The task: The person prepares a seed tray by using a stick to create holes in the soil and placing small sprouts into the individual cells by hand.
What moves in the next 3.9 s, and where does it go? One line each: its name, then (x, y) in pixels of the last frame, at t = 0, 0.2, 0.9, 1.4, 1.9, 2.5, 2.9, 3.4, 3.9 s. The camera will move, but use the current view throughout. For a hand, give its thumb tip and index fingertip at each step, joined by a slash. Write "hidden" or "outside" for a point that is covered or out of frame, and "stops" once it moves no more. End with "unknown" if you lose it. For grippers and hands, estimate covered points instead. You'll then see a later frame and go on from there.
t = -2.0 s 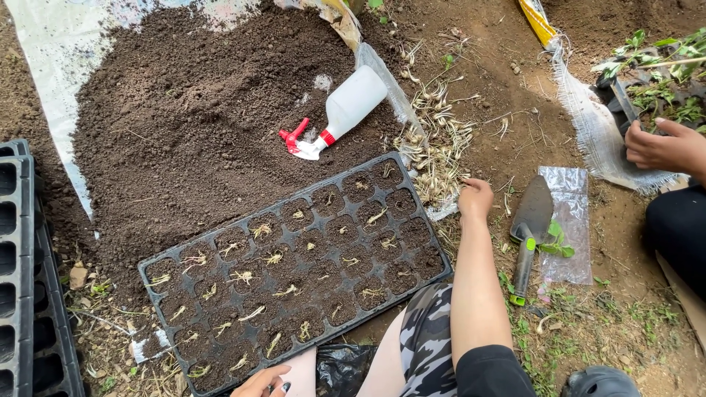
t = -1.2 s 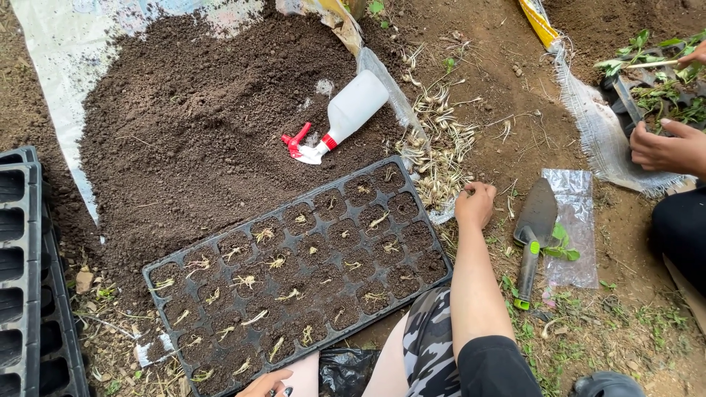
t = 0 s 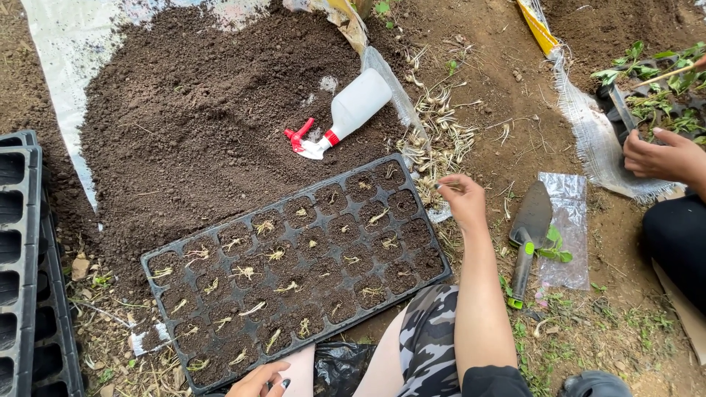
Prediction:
small pale sprout: (440, 185) (414, 201) (407, 204) stops
small pale sprout: hidden hidden hidden hidden hidden hidden hidden (453, 170) (422, 230)
right hand: (438, 189)/(438, 181) (419, 202)/(415, 195) (399, 207)/(400, 210) (457, 194)/(454, 184) (443, 194)/(441, 183) (419, 166)/(407, 146) (422, 158)/(418, 139) (442, 180)/(456, 161) (426, 234)/(422, 228)

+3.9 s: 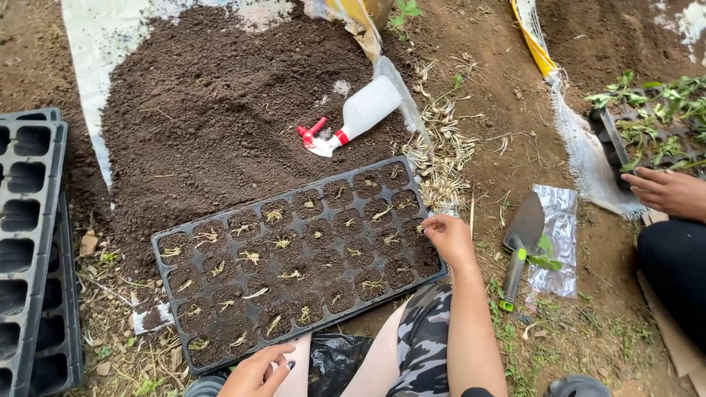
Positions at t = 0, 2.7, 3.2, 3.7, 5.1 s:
small pale sprout: hidden hidden (456, 189) (433, 254) (428, 260)
right hand: (426, 231)/(422, 226) (462, 193)/(463, 183) (454, 190)/(460, 182) (442, 247)/(434, 243) (439, 261)/(432, 262)

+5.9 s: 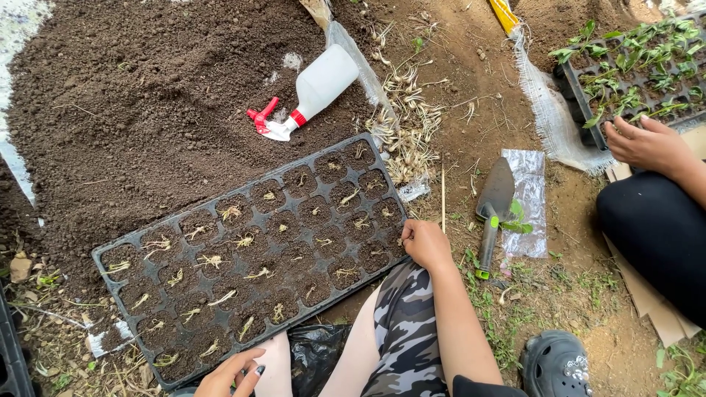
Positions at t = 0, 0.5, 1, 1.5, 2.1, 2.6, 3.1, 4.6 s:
thin wooden stick: (443, 198) (443, 198) (443, 198) (443, 198) (443, 198) (443, 198) (443, 198) (474, 212)
small pale sprout: (400, 241) (416, 231) (434, 220) (403, 244) (400, 241) hidden hidden (399, 240)
right hand: (415, 241)/(405, 244) (416, 241)/(405, 241) (432, 224)/(432, 218) (412, 240)/(404, 237) (409, 242)/(402, 243) (409, 239)/(401, 247) (402, 240)/(404, 238) (473, 216)/(474, 208)

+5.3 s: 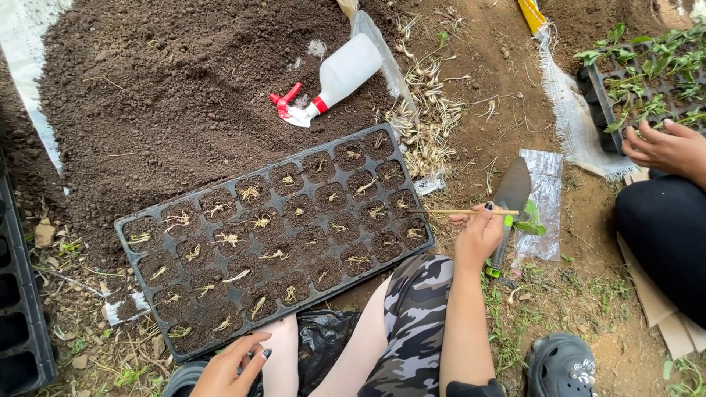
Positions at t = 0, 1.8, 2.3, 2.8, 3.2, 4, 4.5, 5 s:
thin wooden stick: (463, 212) hidden (281, 266) (258, 278) (247, 302) (240, 312) stops
left hand: (262, 354)/(270, 338) (202, 333)/(216, 322) (143, 344)/(130, 325) (163, 338)/(135, 326) (168, 338)/(144, 318) (172, 337)/(148, 316) (173, 342)/(165, 316) (186, 312)/(190, 306)

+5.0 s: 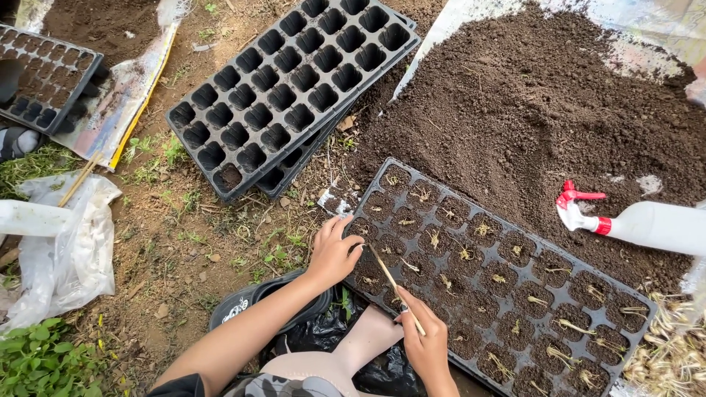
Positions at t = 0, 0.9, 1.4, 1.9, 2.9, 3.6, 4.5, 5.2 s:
thin wooden stick: (397, 290) (406, 288) (410, 289) (410, 289) (419, 289) (419, 293) (358, 219) (357, 199)
stack of empty black seed trays: (291, 90) (291, 90) (291, 90) (291, 90) (303, 91) (318, 106) stops
left hand: (361, 248)/(363, 246) (364, 250)/(365, 248) (341, 230)/(346, 224) (326, 229)/(329, 226) (223, 194)/(250, 204) (284, 203)/(278, 196) (296, 209)/(293, 200) (289, 210)/(286, 202)
right hand: (408, 312)/(398, 289) (417, 313)/(408, 289) (420, 312)/(413, 290) (420, 311)/(412, 289) (430, 312)/(422, 289) (430, 318)/(423, 295) (371, 228)/(361, 223) (366, 201)/(355, 201)

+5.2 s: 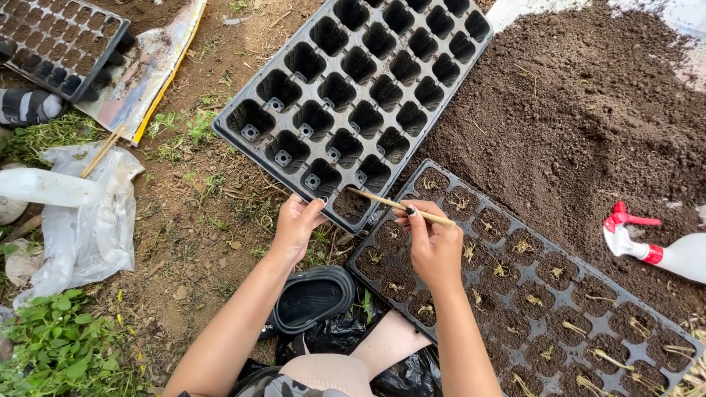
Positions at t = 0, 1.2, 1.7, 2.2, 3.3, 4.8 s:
thin wooden stick: (402, 206) (399, 170) (409, 185) (395, 193) (414, 200) (363, 202)
right hand: (411, 209)/(399, 209) (402, 162)/(392, 176) (417, 178)/(400, 186) (396, 186)/(386, 199) (423, 193)/(402, 199) (359, 195)/(358, 206)

